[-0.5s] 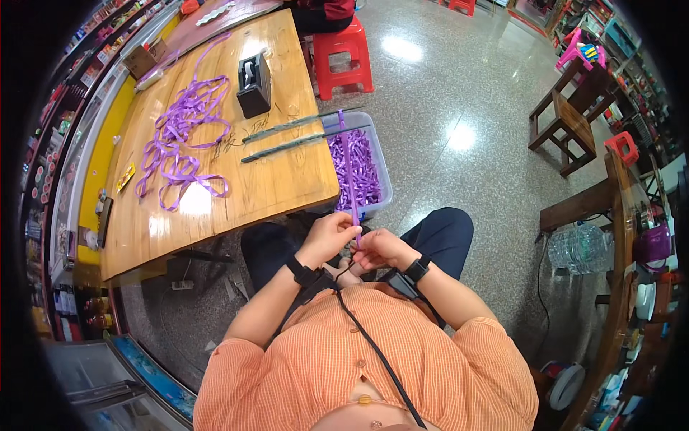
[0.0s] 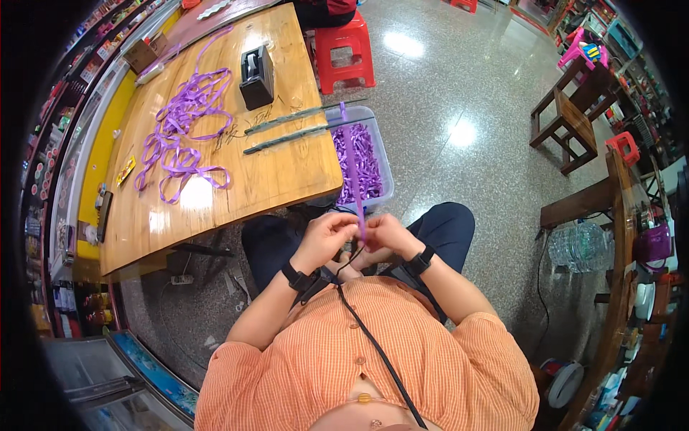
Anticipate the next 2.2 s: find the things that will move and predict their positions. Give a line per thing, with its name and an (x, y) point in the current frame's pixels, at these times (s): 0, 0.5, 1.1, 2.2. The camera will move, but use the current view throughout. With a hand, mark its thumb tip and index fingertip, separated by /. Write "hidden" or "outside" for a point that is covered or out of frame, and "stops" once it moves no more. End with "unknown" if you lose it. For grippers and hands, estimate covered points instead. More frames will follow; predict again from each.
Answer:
left hand: (355, 232)/(356, 227) (362, 237)/(362, 232) (360, 223)/(357, 223) (368, 225)/(365, 225)
right hand: (358, 229)/(358, 236) (360, 240)/(360, 248) (371, 201)/(366, 198) (340, 123)/(337, 121)

